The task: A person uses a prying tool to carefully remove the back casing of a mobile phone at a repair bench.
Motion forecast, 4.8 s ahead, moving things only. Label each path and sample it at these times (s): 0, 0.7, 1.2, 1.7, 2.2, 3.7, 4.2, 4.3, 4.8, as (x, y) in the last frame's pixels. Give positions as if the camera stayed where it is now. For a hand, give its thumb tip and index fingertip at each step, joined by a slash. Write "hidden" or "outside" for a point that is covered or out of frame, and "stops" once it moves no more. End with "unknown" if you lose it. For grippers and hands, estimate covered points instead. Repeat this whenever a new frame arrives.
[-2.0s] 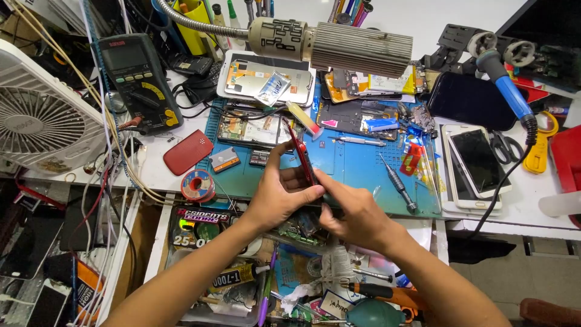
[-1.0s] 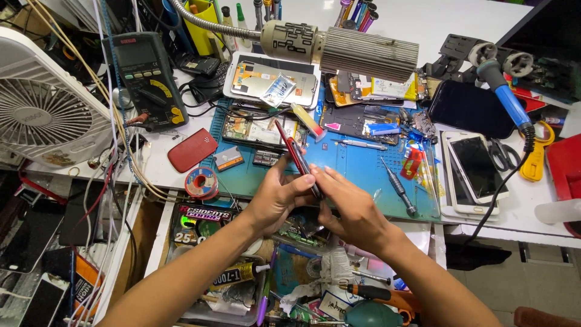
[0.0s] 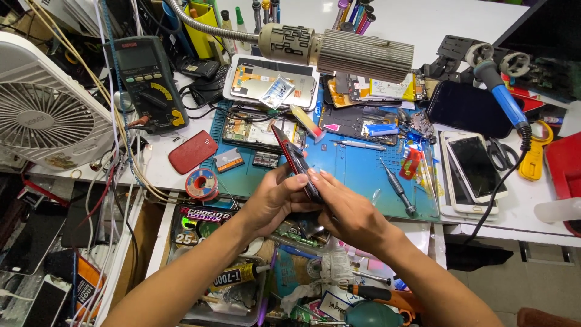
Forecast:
red and black slider phone: (299, 165) (313, 158) (318, 179) (320, 182) (316, 179) (317, 176) (315, 179) (314, 178) (307, 186)
left hand: (309, 174)/(314, 160) (304, 183)/(278, 180) (317, 200)/(316, 172) (319, 203)/(317, 177) (321, 201)/(314, 165) (328, 204)/(305, 155) (329, 207)/(309, 158) (326, 208)/(309, 159) (322, 202)/(309, 171)
right hand: (321, 204)/(309, 179) (350, 176)/(342, 150) (344, 184)/(330, 162) (342, 182)/(332, 163) (342, 180)/(335, 157) (331, 188)/(321, 182) (326, 198)/(318, 187) (323, 198)/(317, 187) (320, 208)/(313, 202)

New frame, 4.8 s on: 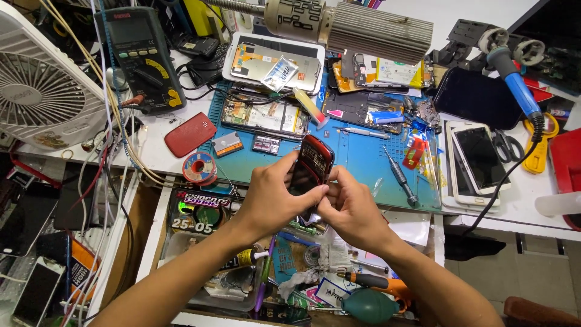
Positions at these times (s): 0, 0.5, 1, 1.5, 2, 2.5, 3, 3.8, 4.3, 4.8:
red and black slider phone: (310, 174) (309, 174) (293, 167) (301, 177) (303, 187) (302, 193) (296, 203) (321, 182) (324, 189) (324, 188)
left hand: (325, 190)/(311, 158) (325, 192)/(310, 164) (282, 155)/(315, 150) (286, 153)/(323, 165) (290, 171)/(325, 178) (286, 176)/(330, 194) (283, 187)/(325, 216) (324, 195)/(322, 161) (325, 199)/(326, 176) (330, 192)/(329, 176)
right hand: (322, 196)/(315, 190) (323, 196)/(317, 192) (322, 204)/(320, 186) (313, 201)/(313, 192) (310, 218)/(311, 213) (334, 234)/(316, 226) (332, 247)/(312, 246) (343, 181)/(343, 167) (347, 172)/(336, 147) (346, 173)/(339, 148)

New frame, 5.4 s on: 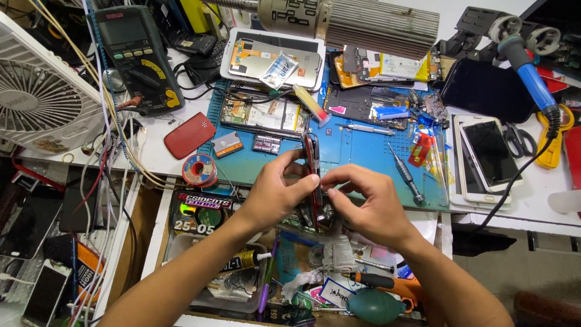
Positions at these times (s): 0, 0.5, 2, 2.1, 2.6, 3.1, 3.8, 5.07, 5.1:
red and black slider phone: (313, 180) (305, 178) (306, 175) (306, 173) (307, 171) (284, 152) (265, 140) (292, 166) (292, 166)
black-handled prying tool: hidden hidden hidden hidden hidden hidden (293, 226) (352, 193) (352, 193)
left hand: (321, 180)/(315, 155) (317, 180)/(301, 155) (326, 190)/(296, 147) (322, 189)/(294, 146) (323, 186)/(296, 136) (290, 157)/(276, 118) (265, 136)/(254, 112) (299, 166)/(274, 135) (298, 165)/(274, 135)
right hand: (331, 191)/(322, 180) (324, 200)/(310, 187) (320, 196)/(311, 172) (320, 196)/(311, 172) (325, 200)/(309, 168) (337, 181)/(323, 189) (300, 229)/(303, 220) (329, 185)/(324, 175) (328, 185)/(324, 176)

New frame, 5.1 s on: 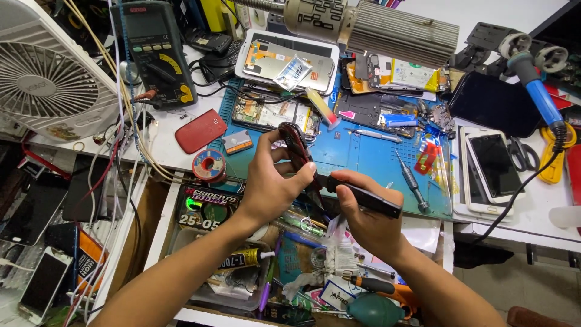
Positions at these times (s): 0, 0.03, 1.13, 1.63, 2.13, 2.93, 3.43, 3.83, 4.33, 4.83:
red and black slider phone: (303, 167) (303, 167) (299, 164) (299, 164) (300, 165) (309, 174) (309, 191) stops
black-handled prying tool: (361, 196) (361, 196) (335, 217) (340, 216) (341, 215) (373, 203) (391, 219) (394, 222) (390, 217) (391, 216)
left hand: (311, 167)/(287, 136) (311, 166)/(286, 136) (311, 164)/(285, 139) (311, 165)/(287, 138) (312, 166)/(290, 139) (305, 166)/(313, 144) (298, 176)/(340, 174) (296, 176)/(341, 202) (298, 174)/(341, 197) (299, 167)/(339, 193)
right hand: (339, 187)/(335, 178) (339, 188)/(334, 178) (317, 197)/(312, 190) (324, 196)/(313, 187) (323, 197)/(312, 189) (345, 196)/(339, 185) (369, 217)/(358, 194) (374, 218)/(363, 198) (371, 215)/(361, 193) (373, 212)/(363, 194)

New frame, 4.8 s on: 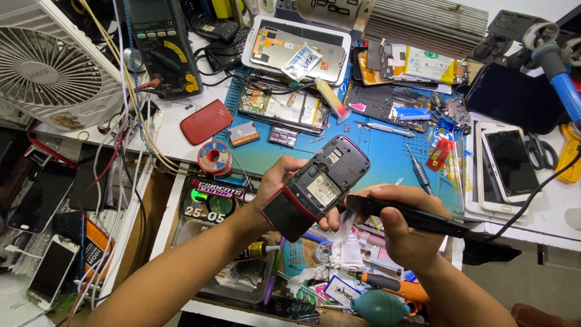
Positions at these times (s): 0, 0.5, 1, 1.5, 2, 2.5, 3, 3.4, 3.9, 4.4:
red and black slider phone: (316, 189) (319, 189) (325, 193) (322, 173) (329, 182) (329, 179) (330, 180) (327, 179) (320, 174) (316, 171)
black-handled prying tool: (405, 216) (404, 212) (408, 216) (405, 197) (401, 192) (402, 186) (399, 189) (395, 192) (385, 198) (376, 202)
left hand: (308, 161)/(349, 190) (312, 165)/(349, 177) (319, 170)/(352, 169) (328, 177)/(334, 152) (339, 181)/(343, 161) (341, 177)/(339, 156) (342, 185)/(342, 161) (341, 183)/(338, 159) (332, 172)/(329, 151) (327, 168)/(322, 146)
right hand: (386, 211)/(375, 192) (385, 208)/(378, 187) (385, 215)/(377, 191) (385, 184)/(382, 177) (383, 176)/(376, 172) (375, 169)/(373, 167) (381, 170)/(383, 170) (372, 170)/(375, 173) (360, 176)/(362, 181) (351, 178)/(355, 184)

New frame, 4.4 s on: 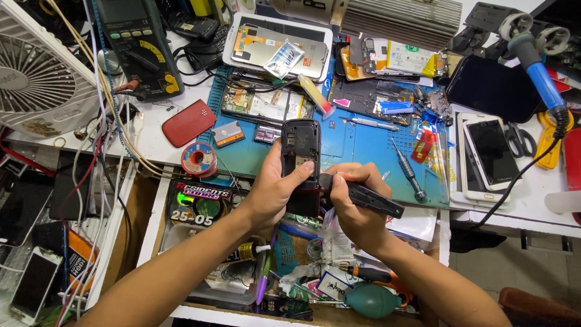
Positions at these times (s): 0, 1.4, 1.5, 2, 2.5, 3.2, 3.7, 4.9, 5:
black-handled prying tool: (362, 196) (359, 186) stops
left hand: (313, 164)/(307, 143) (310, 156)/(304, 142) (309, 155)/(302, 142) (313, 161)/(308, 143) (310, 161)/(308, 140) (309, 159)/(313, 141) (310, 161)/(314, 142) (305, 155)/(296, 137) (308, 157)/(300, 136)
right hand: (337, 173)/(341, 179) (336, 163)/(338, 170) (336, 162)/(338, 171) (341, 162)/(344, 168) (340, 163)/(343, 169) (337, 163)/(339, 169) (338, 163)/(340, 171) (336, 166)/(319, 185) (336, 163)/(322, 185)

